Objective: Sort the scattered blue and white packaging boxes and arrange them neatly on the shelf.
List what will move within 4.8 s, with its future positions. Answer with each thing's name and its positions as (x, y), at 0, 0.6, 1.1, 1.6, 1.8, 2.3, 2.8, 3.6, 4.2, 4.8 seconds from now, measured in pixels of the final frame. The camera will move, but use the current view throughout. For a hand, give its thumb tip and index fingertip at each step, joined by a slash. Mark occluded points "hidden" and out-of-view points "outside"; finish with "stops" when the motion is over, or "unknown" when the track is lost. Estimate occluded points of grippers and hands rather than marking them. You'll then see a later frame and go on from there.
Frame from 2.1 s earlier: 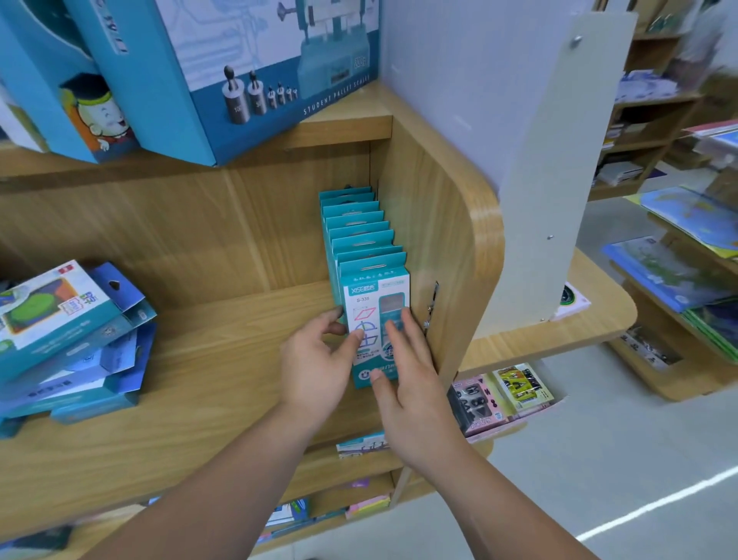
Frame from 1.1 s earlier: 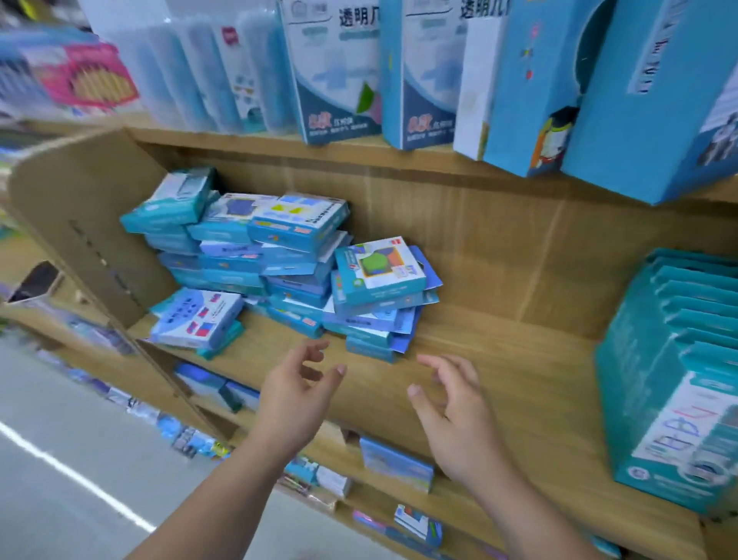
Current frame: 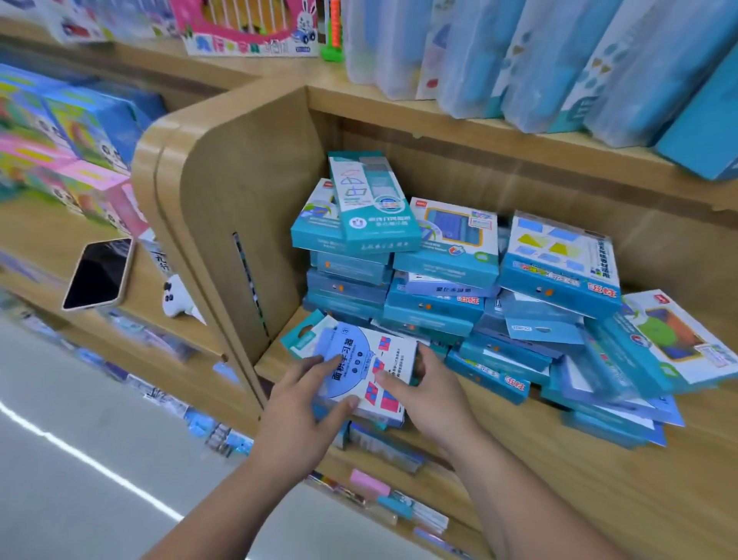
tall teal and white geometry box: (311, 339) (340, 362) (353, 384) (366, 418) (415, 425) (560, 391) (609, 383) outside outside outside
blue and white area-learning box: (369, 369) (386, 405) (458, 436) (612, 530) outside outside (735, 366) (732, 356) stops
left hand: (355, 394)/(338, 355) (344, 407)/(325, 391) (362, 418)/(328, 384) (434, 502)/(419, 475) (543, 554)/(538, 524) outside outside outside outside outside
right hand: (375, 372)/(394, 353) (414, 411)/(421, 393) (479, 450)/(482, 430) (629, 557)/(577, 480) outside/(681, 528) outside (730, 390)/outside outside outside outside

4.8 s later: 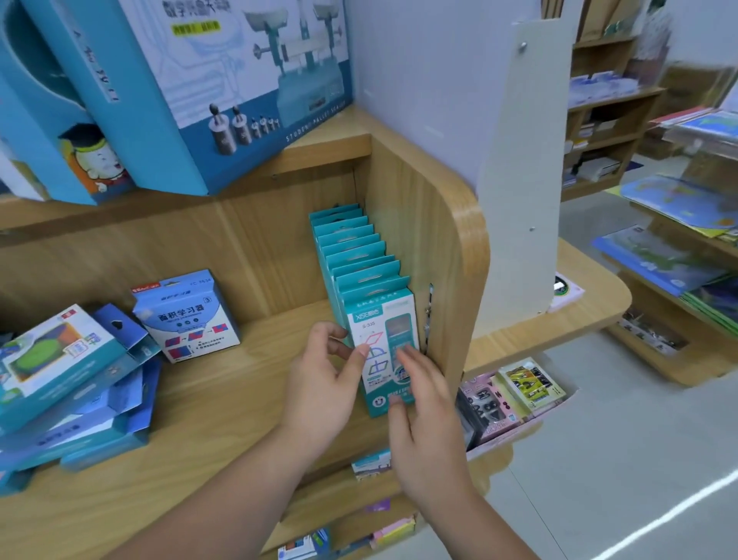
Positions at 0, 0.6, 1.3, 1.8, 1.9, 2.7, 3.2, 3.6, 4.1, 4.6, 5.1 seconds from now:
tall teal and white geometry box: (386, 350) (398, 340) (398, 340) (398, 340) (398, 340) (398, 340) (398, 340) (398, 340) hidden hidden hidden
tall teal and white geometry box: outside outside outside outside outside outside (84, 428) (331, 390) (387, 363) (392, 362) (391, 368)
left hand: (365, 345)/(349, 337) (72, 425)/(42, 417) outside outside outside outside (49, 455)/(61, 417) (318, 397)/(306, 380) (372, 377)/(361, 361) (373, 365)/(360, 363) (363, 374)/(356, 357)
right hand: (398, 394)/(396, 347) (179, 405)/(156, 385) outside outside outside outside (140, 391)/(129, 372) (361, 383)/(362, 358) (383, 397)/(402, 346) (392, 400)/(400, 351) (393, 402)/(400, 354)

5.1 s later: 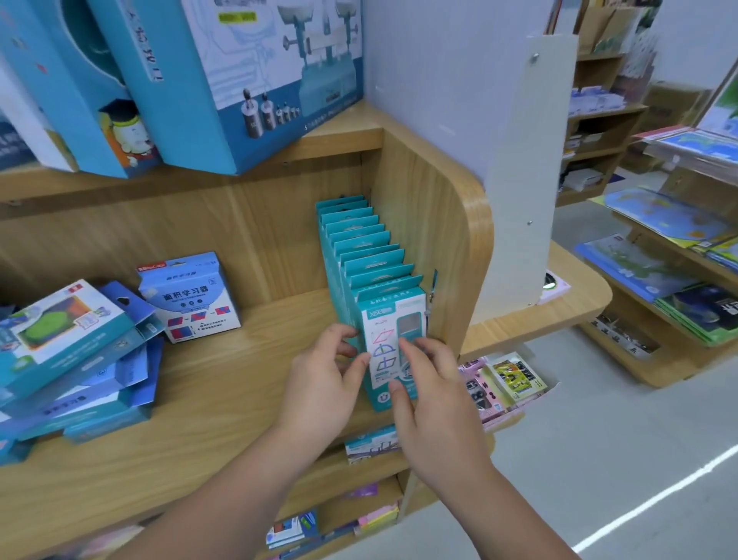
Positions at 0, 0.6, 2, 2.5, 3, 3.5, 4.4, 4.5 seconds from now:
teal box with green disc picture: outside outside outside outside outside outside (63, 499) (57, 501)
teal box with green disc picture: (55, 330) (55, 330) (55, 330) (55, 330) (31, 326) (37, 333) (192, 430) (184, 433)
left hand: (366, 354)/(361, 338) (58, 395)/(28, 375) outside outside outside outside outside/(43, 506) outside/(29, 505)
right hand: (394, 380)/(402, 336) (171, 371)/(173, 342) outside outside outside/(51, 301) outside/(53, 297) (186, 496)/(182, 407) (163, 498)/(178, 405)

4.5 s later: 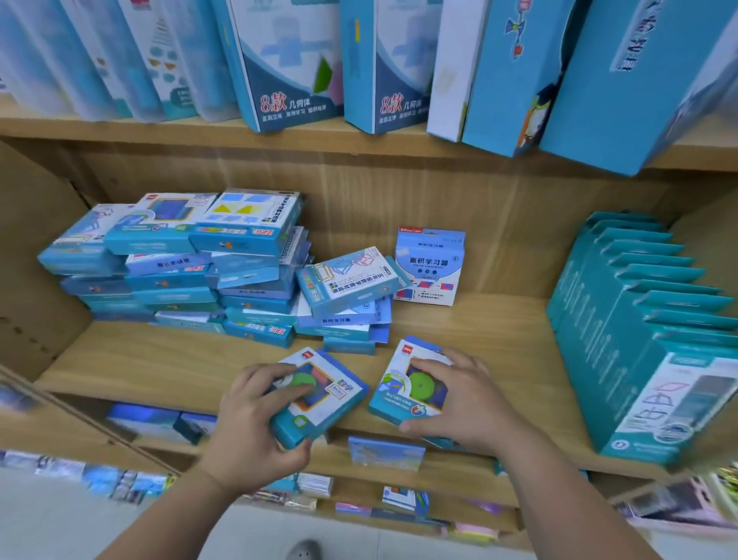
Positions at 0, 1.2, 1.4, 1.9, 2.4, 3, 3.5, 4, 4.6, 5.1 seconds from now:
teal box with green disc picture: (316, 393) (248, 362) stops
teal box with green disc picture: (419, 387) (344, 377) stops
small light blue box with cube drawings: (352, 279) (352, 279) (362, 283) (381, 281) (474, 296) (497, 301) (531, 285) (536, 277) (545, 267) (543, 264)
blue and white area-learning box: (343, 312) (343, 312) (343, 312) (343, 312) (343, 312) (343, 312) (343, 312) (343, 312) (343, 312) (358, 290)
left hand: (305, 442)/(312, 389) (266, 349)/(273, 321) (321, 317)/(328, 280) (341, 307)/(345, 291) (451, 288)/(463, 264) (489, 304)/(491, 278) (521, 294)/(533, 274) (516, 280)/(524, 262) (452, 288)/(460, 267) (368, 324)/(358, 254)
right hand: (402, 434)/(410, 359) (372, 308)/(393, 300) (376, 274)/(389, 284) (378, 270)/(383, 273) (494, 285)/(496, 261) (531, 311)/(531, 292) (517, 323)/(536, 293) (528, 319)/(544, 283) (521, 303)/(531, 272) (469, 309)/(471, 300)

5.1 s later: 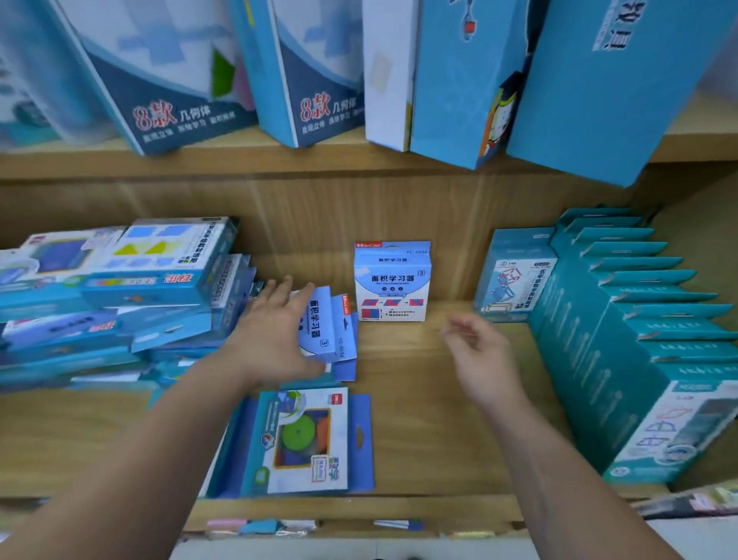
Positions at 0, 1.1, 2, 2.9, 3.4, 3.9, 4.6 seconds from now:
blue and white area-learning box: (392, 282) (388, 275) (446, 250) stops
blue and white area-learning box: (314, 326) (436, 314) (445, 292) stops
teal box with green disc picture: hidden (291, 335) (291, 335) (294, 339) (312, 343) (266, 434) (214, 427)
left hand: (328, 366)/(310, 280) (383, 291)/(378, 271) (429, 290)/(405, 254) (284, 395)/(289, 361) (299, 406)/(292, 359) (260, 502)/(249, 382) (206, 499)/(224, 415)
right hand: (442, 330)/(444, 319) (462, 306)/(470, 278) (474, 300)/(481, 303) (307, 340)/(324, 339) (335, 340)/(351, 323) (296, 426)/(302, 391) (274, 352)/(323, 328)

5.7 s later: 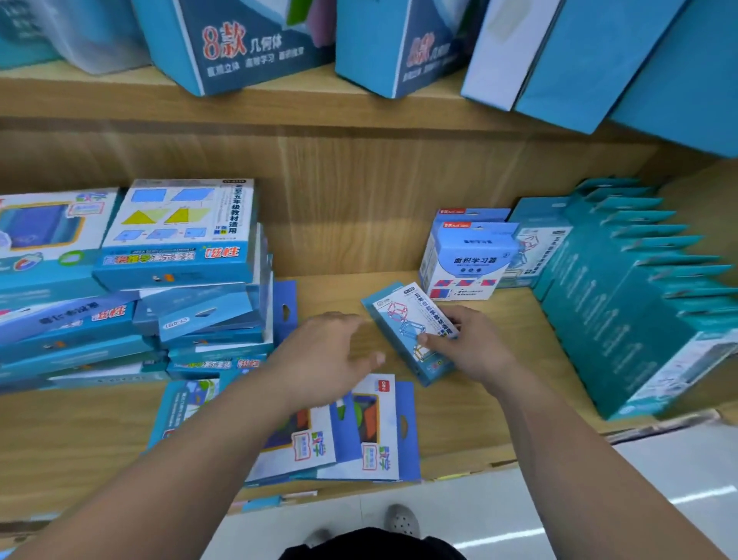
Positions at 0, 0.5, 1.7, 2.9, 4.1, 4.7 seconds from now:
small light blue box with cube drawings: (413, 330) (449, 362) (523, 262) (524, 274) stops
left hand: (387, 353)/(371, 319) (434, 330)/(404, 351) (539, 283)/(535, 237) (378, 306)/(364, 282) outside outside
right hand: (416, 339)/(424, 319) (463, 370)/(466, 336) (518, 302)/(553, 262) (395, 308)/(393, 285) (231, 231)/(244, 212) (220, 224)/(242, 204)

